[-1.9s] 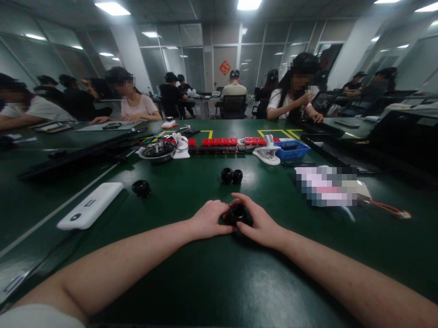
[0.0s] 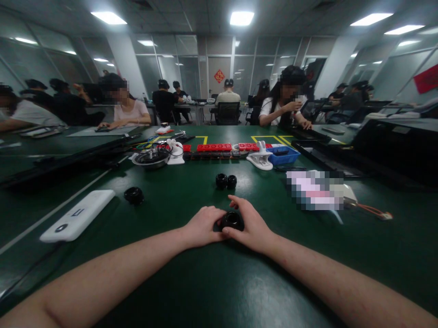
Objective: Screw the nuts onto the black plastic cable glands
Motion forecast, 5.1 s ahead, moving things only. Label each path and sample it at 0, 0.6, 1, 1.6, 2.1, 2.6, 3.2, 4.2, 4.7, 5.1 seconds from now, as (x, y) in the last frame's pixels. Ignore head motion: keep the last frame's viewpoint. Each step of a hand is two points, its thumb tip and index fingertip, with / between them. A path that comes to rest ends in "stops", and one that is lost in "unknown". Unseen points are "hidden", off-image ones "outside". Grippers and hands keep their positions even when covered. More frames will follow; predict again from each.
right hand: (226, 229)/(228, 197) (227, 229)/(229, 198) (229, 231)/(226, 199) (228, 229)/(226, 201) (227, 231)/(226, 202) (228, 230)/(226, 204) (229, 229)/(227, 199) (228, 227)/(229, 207) (228, 227)/(229, 207) (236, 227)/(228, 207)

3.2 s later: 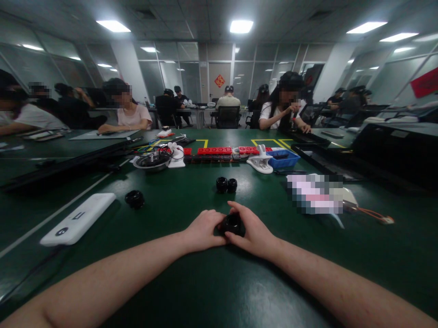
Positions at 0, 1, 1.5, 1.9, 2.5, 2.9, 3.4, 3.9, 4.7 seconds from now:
black cable gland body: (221, 228) (222, 227) (222, 227) (222, 228) (221, 227) (221, 228) (220, 228) (198, 207) (156, 199)
black plastic nut: (233, 224) (234, 223) (234, 224) (234, 224) (233, 224) (233, 224) (231, 226) (240, 211) (239, 213)
left hand: (228, 239)/(224, 230) (231, 239)/(223, 231) (231, 239)/(224, 230) (231, 240)/(226, 228) (232, 240)/(224, 230) (230, 241)/(226, 229) (230, 240)/(228, 224) (202, 217)/(203, 204) (162, 208)/(164, 193)
right hand: (230, 233)/(228, 203) (229, 231)/(230, 210) (229, 231)/(230, 210) (237, 231)/(229, 210) (228, 235)/(227, 211) (233, 234)/(228, 209) (231, 236)/(224, 218) (237, 216)/(238, 202) (237, 218)/(237, 203)

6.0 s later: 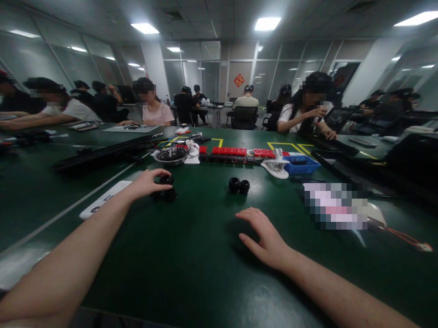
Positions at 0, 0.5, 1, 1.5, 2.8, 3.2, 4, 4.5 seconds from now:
black plastic nut: (166, 181) (168, 190) stops
black cable gland with nut: (234, 185) (234, 185) (234, 185) (222, 185) (235, 235) (236, 235) (240, 233) (241, 236)
left hand: (172, 186)/(170, 176) (173, 198)/(171, 186) (234, 201)/(229, 175) (225, 193)/(223, 181) (241, 254)/(245, 228) (239, 252)/(245, 231) (245, 254)/(244, 231) (244, 254)/(242, 231)
right hand: (244, 235)/(236, 218) (245, 231)/(238, 216) (246, 231)/(239, 219) (246, 234)/(238, 220) (242, 248)/(229, 220) (242, 245)/(229, 218) (244, 244)/(233, 219) (241, 245)/(239, 213)

